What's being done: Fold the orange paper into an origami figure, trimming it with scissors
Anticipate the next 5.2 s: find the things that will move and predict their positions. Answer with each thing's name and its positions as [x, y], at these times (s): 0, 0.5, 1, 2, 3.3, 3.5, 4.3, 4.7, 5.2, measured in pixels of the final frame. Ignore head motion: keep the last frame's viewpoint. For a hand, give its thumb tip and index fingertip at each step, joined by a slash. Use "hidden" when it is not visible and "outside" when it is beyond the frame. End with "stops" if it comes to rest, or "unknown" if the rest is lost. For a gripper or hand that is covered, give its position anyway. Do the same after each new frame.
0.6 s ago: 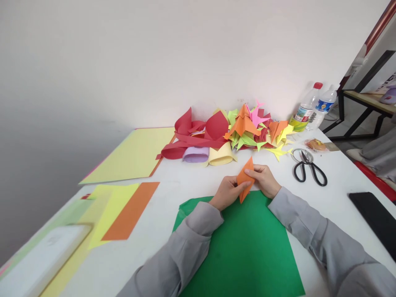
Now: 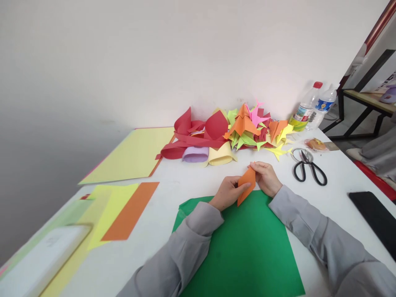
folded orange origami paper: [247, 184] [246, 185] [239, 176] [239, 177] [241, 186] [242, 186] [245, 188] [249, 183] [246, 175]
left hand: [252, 184]/[243, 191] [252, 185]/[247, 191] [244, 175]/[242, 179] [245, 176]/[242, 181] [247, 186]/[243, 188] [248, 185]/[243, 188] [248, 176]/[243, 189] [251, 182]/[250, 184] [242, 175]/[247, 169]
right hand: [251, 164]/[251, 169] [253, 159]/[250, 167] [243, 175]/[246, 177] [242, 171]/[251, 183] [250, 163]/[256, 178] [250, 162]/[254, 177] [252, 161]/[250, 177] [262, 155]/[250, 171] [254, 159]/[246, 168]

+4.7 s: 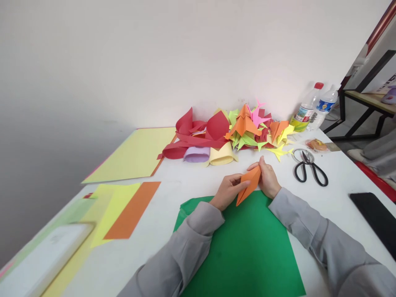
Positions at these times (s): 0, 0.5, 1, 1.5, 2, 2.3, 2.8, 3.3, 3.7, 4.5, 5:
folded orange origami paper: [249, 183] [246, 175] [242, 175] [242, 171] [246, 162] [236, 163] [241, 167] stops
left hand: [252, 183]/[250, 185] [242, 175]/[247, 169] [239, 175]/[247, 172] [230, 168]/[229, 159] [247, 176]/[245, 171] [237, 169]/[239, 171] [239, 169]/[239, 173] [242, 172]/[235, 160] [247, 175]/[238, 163] [239, 177]/[239, 166] [236, 179]/[237, 166]
right hand: [263, 156]/[251, 171] [255, 160]/[246, 168] [248, 168]/[249, 165] [249, 167]/[254, 157] [250, 167]/[250, 163] [248, 170]/[250, 164] [245, 171]/[249, 171] [244, 172]/[248, 170] [245, 169]/[248, 164] [246, 170]/[250, 169] [253, 169]/[250, 164]

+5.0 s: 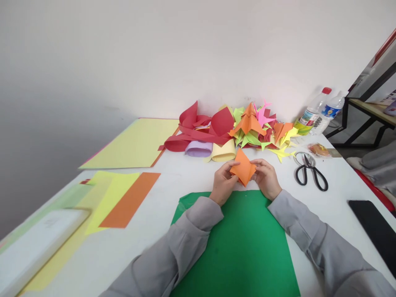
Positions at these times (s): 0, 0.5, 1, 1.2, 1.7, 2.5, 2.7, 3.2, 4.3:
left hand: [238, 177]/[240, 164] [244, 171]/[242, 167] [242, 173]/[242, 163] [243, 173]/[243, 167] [239, 166]/[241, 165] [236, 164]/[245, 163] [236, 164]/[243, 162] [240, 165]/[245, 163] [240, 165]/[245, 164]
right hand: [255, 168]/[253, 163] [258, 162]/[253, 164] [247, 175]/[248, 164] [247, 173]/[248, 166] [249, 168]/[249, 170] [246, 170]/[248, 167] stops

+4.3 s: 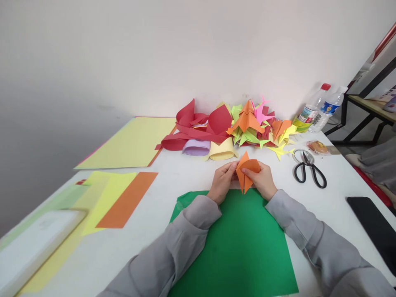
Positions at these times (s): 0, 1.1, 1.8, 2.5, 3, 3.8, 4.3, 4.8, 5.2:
left hand: [238, 164]/[243, 163] [243, 169]/[247, 163] [242, 168]/[246, 166] [245, 170]/[247, 172] [242, 170]/[243, 163] [243, 174]/[245, 170] [245, 177]/[249, 179] [247, 178]/[249, 180] [248, 180]/[252, 180]
right hand: [242, 169]/[245, 167] [244, 169]/[251, 170] [247, 167]/[247, 167] [245, 166]/[248, 168] [242, 170]/[244, 168] [242, 174]/[245, 171] [242, 180]/[243, 174] stops

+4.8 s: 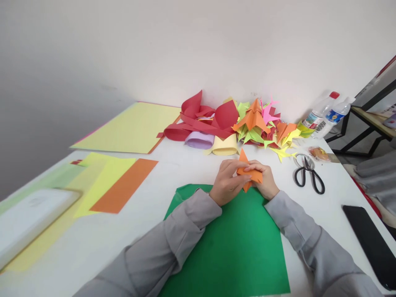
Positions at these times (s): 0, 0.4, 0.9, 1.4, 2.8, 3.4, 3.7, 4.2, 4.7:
left hand: [249, 177]/[250, 178] [250, 179]/[254, 179] [256, 181]/[258, 176] [256, 181]/[258, 179] [256, 179]/[260, 183] [257, 185]/[262, 179] [255, 182]/[262, 183] [257, 182]/[261, 186] [257, 182]/[261, 188]

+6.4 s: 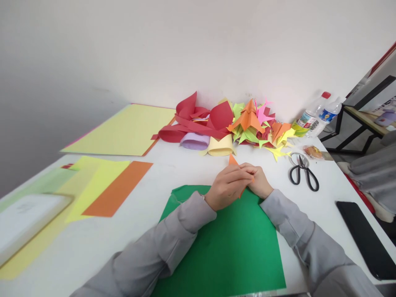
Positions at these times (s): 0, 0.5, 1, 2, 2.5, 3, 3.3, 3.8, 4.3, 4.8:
folded orange origami paper: [237, 169] [243, 174] [242, 173] [240, 180] [243, 171] [239, 168] [240, 168] [236, 169] stops
right hand: [237, 178]/[237, 178] [237, 178]/[236, 176] [237, 180]/[238, 177] [235, 175]/[236, 176] [241, 167]/[240, 167] [254, 159]/[243, 165] [248, 162]/[242, 164] [247, 162]/[241, 164] [243, 165]/[242, 164] [243, 165]/[243, 164]

